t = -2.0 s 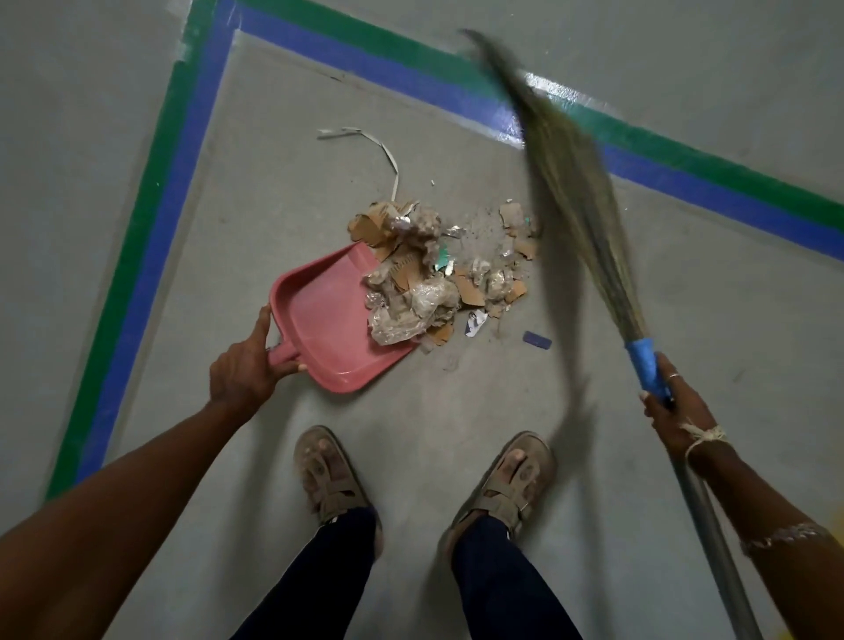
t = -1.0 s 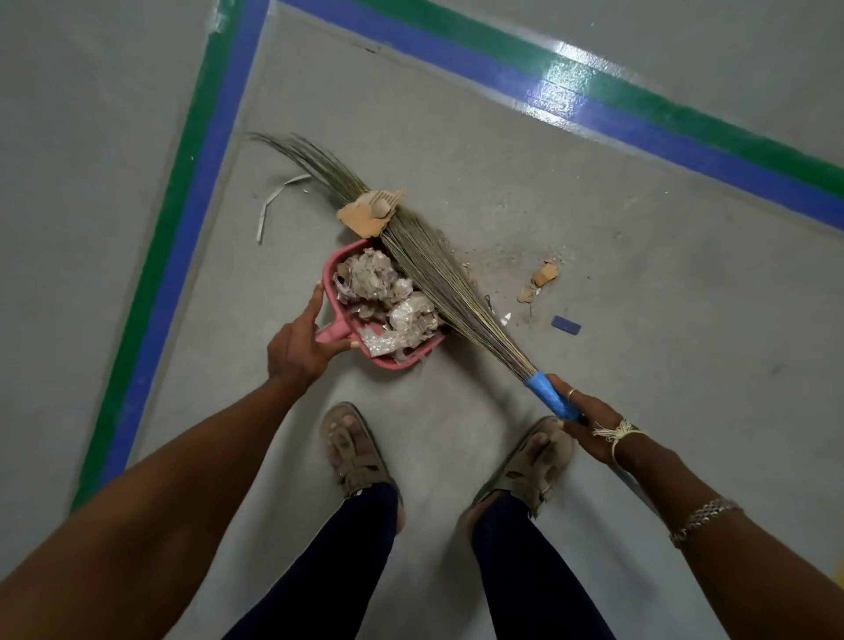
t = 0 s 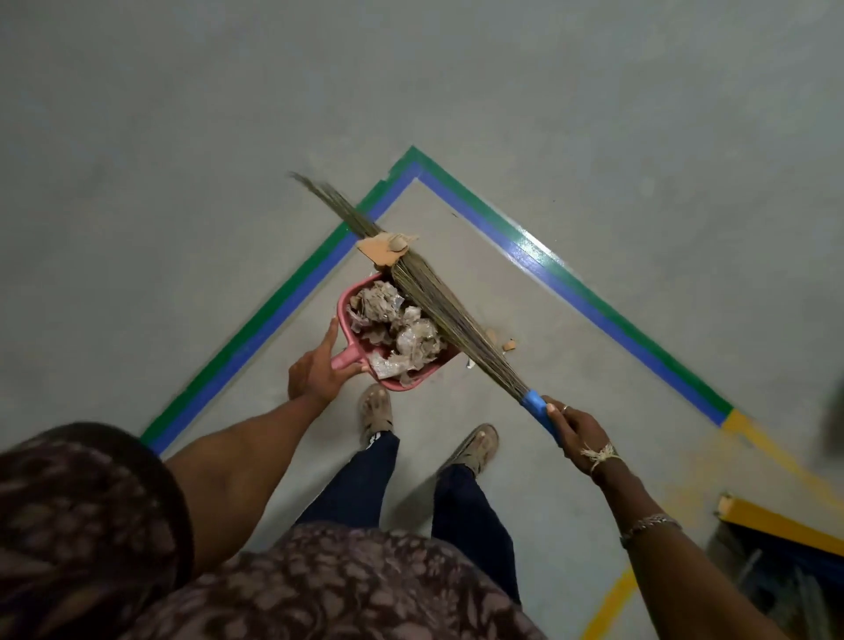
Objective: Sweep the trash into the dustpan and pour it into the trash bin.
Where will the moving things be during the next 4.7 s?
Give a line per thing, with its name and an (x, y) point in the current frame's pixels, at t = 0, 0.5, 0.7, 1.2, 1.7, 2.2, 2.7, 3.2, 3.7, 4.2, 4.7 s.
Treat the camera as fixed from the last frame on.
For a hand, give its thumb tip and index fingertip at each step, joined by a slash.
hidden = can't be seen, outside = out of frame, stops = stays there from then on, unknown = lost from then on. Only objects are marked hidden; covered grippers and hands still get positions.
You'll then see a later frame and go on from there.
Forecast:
pink dustpan: (392, 333) (285, 449) (232, 544) outside outside outside outside outside outside outside outside
grass broom with blue collar: (508, 377) (442, 431) (391, 483) outside outside outside outside outside outside outside outside
pile of crumpled plastic and cardboard trash: (393, 330) (304, 383) (266, 445) (162, 601) outside outside outside outside stops
left hand: (366, 361)/(330, 318) (279, 502)/(200, 471) (236, 601)/(149, 588) outside outside outside outside outside outside outside outside
right hand: (549, 407)/(539, 406) (496, 456)/(492, 444) (447, 499)/(434, 476) (259, 637)/(248, 611) outside outside outside outside outside outside outside

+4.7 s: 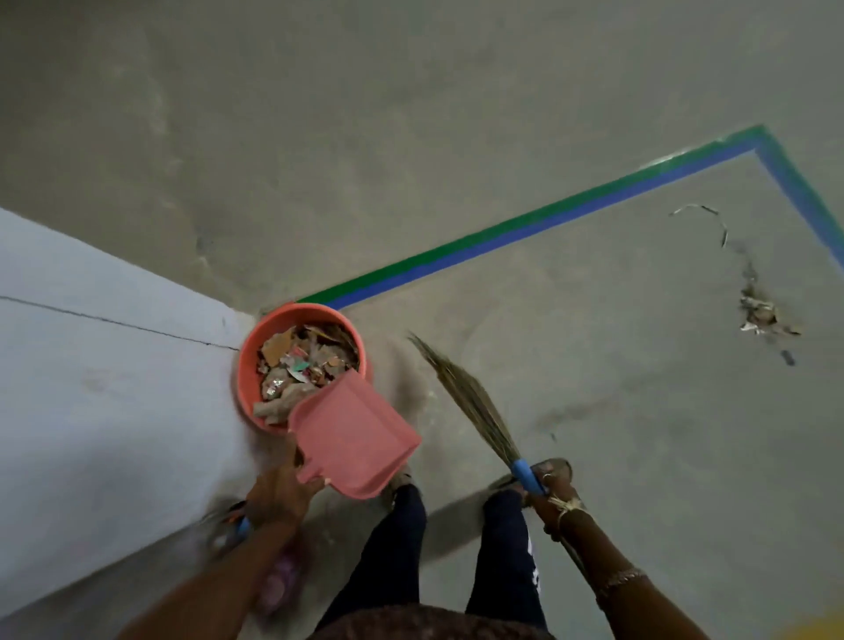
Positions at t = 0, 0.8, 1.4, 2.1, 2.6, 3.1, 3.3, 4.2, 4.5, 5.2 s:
pink dustpan: (352, 437) (515, 427) (577, 357) (645, 297) (735, 279) (754, 204) (739, 175) (768, 160) (841, 178) outside
grass broom with blue collar: (509, 454) (671, 450) (708, 398) (783, 417) outside (838, 259) (808, 194) outside outside outside
small heap of cardboard and paper scraps: (762, 315) (762, 315) (762, 315) (762, 315) (762, 315) (762, 315) (762, 315) (806, 323) (814, 331) (814, 331)
bent white plastic strip: (708, 210) (708, 210) (708, 210) (708, 210) (708, 210) (708, 210) (708, 210) (842, 305) outside outside
left hand: (331, 475)/(291, 444) (494, 453)/(470, 409) (560, 376)/(528, 330) (631, 300)/(604, 258) (719, 289)/(694, 242) (739, 212)/(716, 169) (725, 176)/(705, 140) (748, 151)/(754, 116) (812, 171)/(825, 128) outside
right hand: (531, 495)/(531, 484) (671, 488)/(681, 483) (696, 418)/(694, 427) (794, 442)/(795, 449) outside (843, 288)/(833, 289) (811, 221)/(798, 221) outside outside outside

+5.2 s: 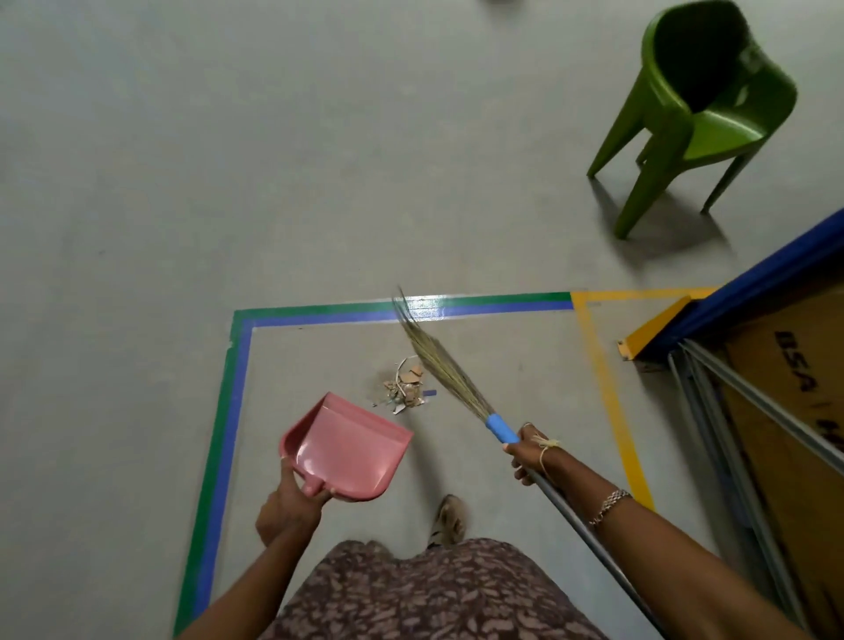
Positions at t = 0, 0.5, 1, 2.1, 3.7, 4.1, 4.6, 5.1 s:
pink dustpan: (344, 449) (347, 485) (373, 447) (379, 428) hidden (379, 468) (358, 491) (349, 512)
grass broom with blue collar: (480, 406) (488, 414) (488, 379) (474, 406) hidden (480, 422) (457, 467) (431, 436)
small heap of cardboard and paper scraps: (407, 387) (407, 387) (407, 387) (376, 431) hidden (377, 469) (364, 491) (350, 511)
bent white plastic strip: (401, 363) (401, 363) (401, 363) (363, 416) hidden (362, 448) (343, 491) (350, 476)
small dark blue rectangular scrap: (430, 392) (430, 392) (430, 392) (430, 392) hidden (399, 473) (385, 488) (370, 505)
left hand: (335, 487)/(291, 463) (340, 515)/(288, 491) (369, 468)/(338, 453) (374, 451)/(344, 440) unknown
right hand: (508, 449)/(520, 444) (510, 452)/(521, 453) (500, 399)/(505, 387) (496, 421)/(490, 405) unknown

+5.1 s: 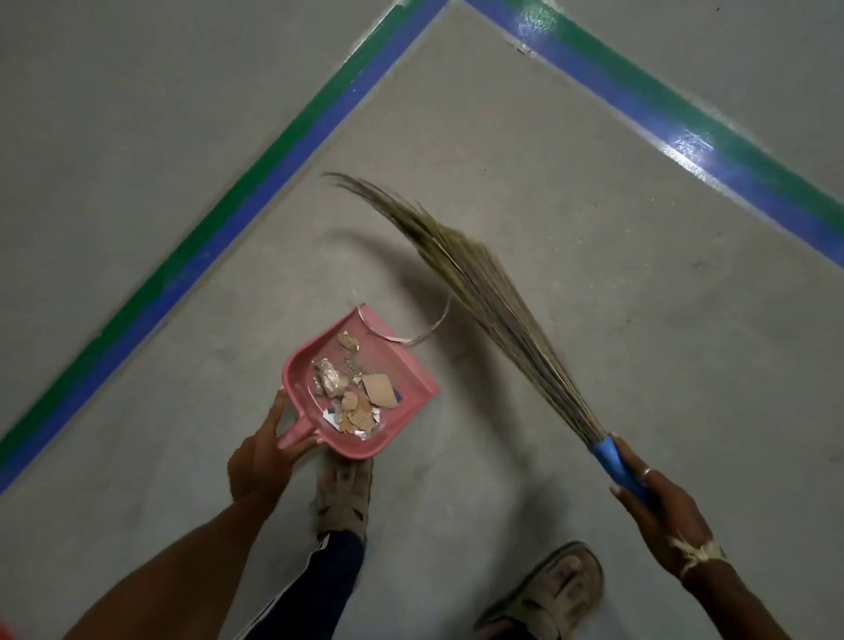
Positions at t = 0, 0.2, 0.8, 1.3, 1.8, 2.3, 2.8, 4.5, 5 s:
pink dustpan: (356, 385) (327, 399) (324, 376) (272, 377) outside hidden hidden hidden outside
grass broom with blue collar: (576, 413) (553, 383) (468, 472) (463, 506) outside hidden hidden outside outside
small heap of cardboard and paper scraps: (352, 393) (327, 406) (307, 395) (244, 409) outside hidden hidden hidden hidden
bent white plastic strip: (409, 342) (409, 342) (263, 405) (200, 397) outside hidden hidden outside hidden
left hand: (320, 433)/(274, 392) (293, 454)/(246, 419) (296, 424)/(256, 391) (230, 448)/(184, 406) outside unknown
right hand: (616, 495)/(620, 441) (595, 454)/(593, 404) (533, 533)/(508, 484) (525, 558)/(518, 508) unknown

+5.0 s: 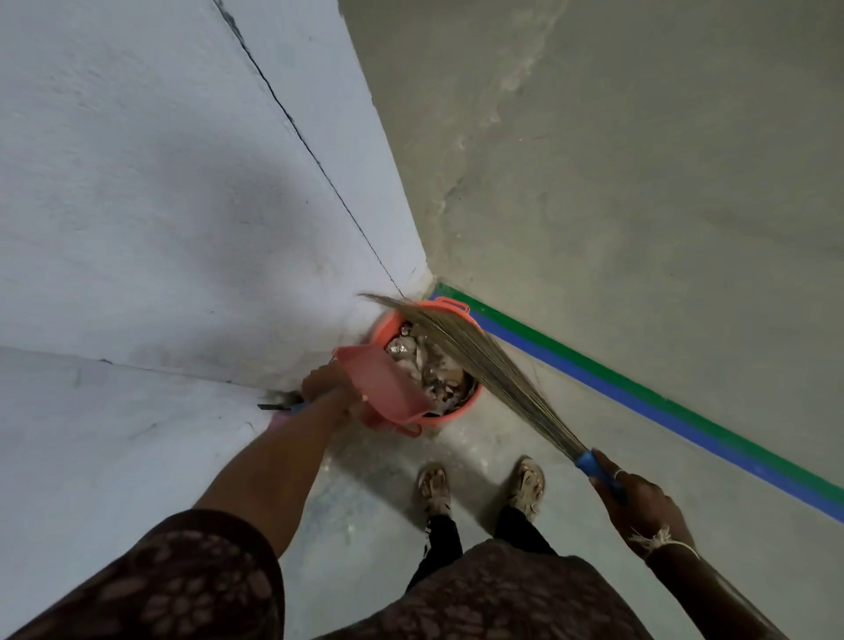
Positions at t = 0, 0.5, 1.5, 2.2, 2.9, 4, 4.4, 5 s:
pink dustpan: (381, 384) (403, 374) (359, 378) (256, 574) (289, 563) (285, 563) (293, 568) (271, 587)
grass broom with blue collar: (561, 437) (536, 481) (524, 530) outside (384, 527) (358, 502) (381, 477) (381, 599)
bent white plastic strip: hidden hidden (392, 465) (392, 465) (392, 465) (356, 492) (466, 592) (466, 592)
left hand: (338, 375)/(336, 380) (361, 355)/(358, 366) (341, 397)/(318, 359) (231, 624)/(188, 584) (260, 596)/(237, 556) (259, 592)/(241, 552) (266, 596)/(249, 559) (241, 612)/(231, 566)
right hand: (596, 483)/(597, 447) (561, 529)/(571, 496) (554, 596)/(560, 557) outside (383, 573)/(400, 550) (354, 538)/(369, 521) (384, 505)/(386, 491) outside/(393, 622)

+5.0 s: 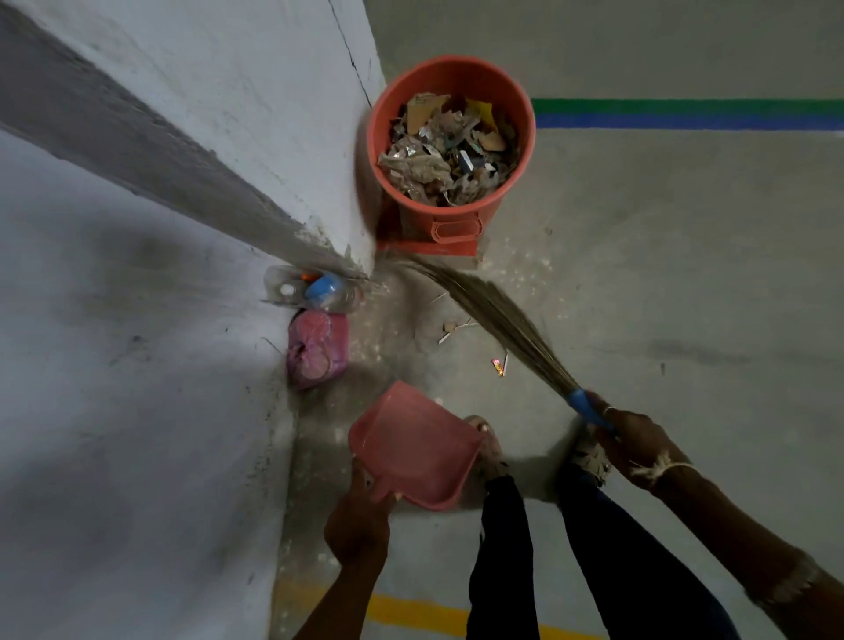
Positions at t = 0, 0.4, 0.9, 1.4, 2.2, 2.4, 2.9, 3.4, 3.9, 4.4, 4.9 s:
pink dustpan: (414, 447) (420, 452) (464, 480) (477, 510) (482, 418) (492, 371) (494, 357) (512, 355) (506, 369) (499, 381) (479, 393)
grass broom with blue collar: (559, 379) (473, 349) (643, 458) (618, 490) (716, 509) (699, 444) (637, 425) (566, 442) (628, 465) (591, 475) (599, 452)
bent white plastic strip: (472, 325) (472, 325) (472, 325) (472, 325) (472, 325) (472, 325) (472, 325) (486, 334) (501, 368) (498, 380) (474, 393)
small orange wrapper: (498, 367) (498, 367) (498, 367) (498, 367) (498, 367) (498, 367) (498, 367) (498, 367) (498, 367) (492, 375) (466, 387)
thin curved white wire: hidden (472, 300) (559, 311) (559, 311) (559, 311) (559, 311) (559, 311) (520, 299) (466, 325) stops
small brown cardboard scrap: (450, 327) (450, 327) (450, 327) (450, 327) (450, 327) (450, 327) (450, 327) (494, 358) (531, 384) (527, 400) (501, 415)
left hand: (397, 490)/(351, 453) (398, 486)/(356, 451) (449, 525)/(399, 477) (459, 555)/(410, 500) (463, 448)/(433, 416) (475, 387)/(449, 371) (470, 370)/(451, 336) (484, 372)/(470, 342) (476, 389)/(464, 367) (473, 402)/(459, 382) (458, 419)/(439, 399)
right hand: (594, 433)/(588, 391) (491, 382)/(485, 363) (670, 518)/(669, 478) (636, 528)/(630, 518) (721, 588)/(739, 559) (691, 501)/(708, 483) (628, 468)/(649, 445) (591, 490)/(591, 451) (645, 521)/(653, 482) (609, 526)/(614, 488) (621, 502)/(620, 463)

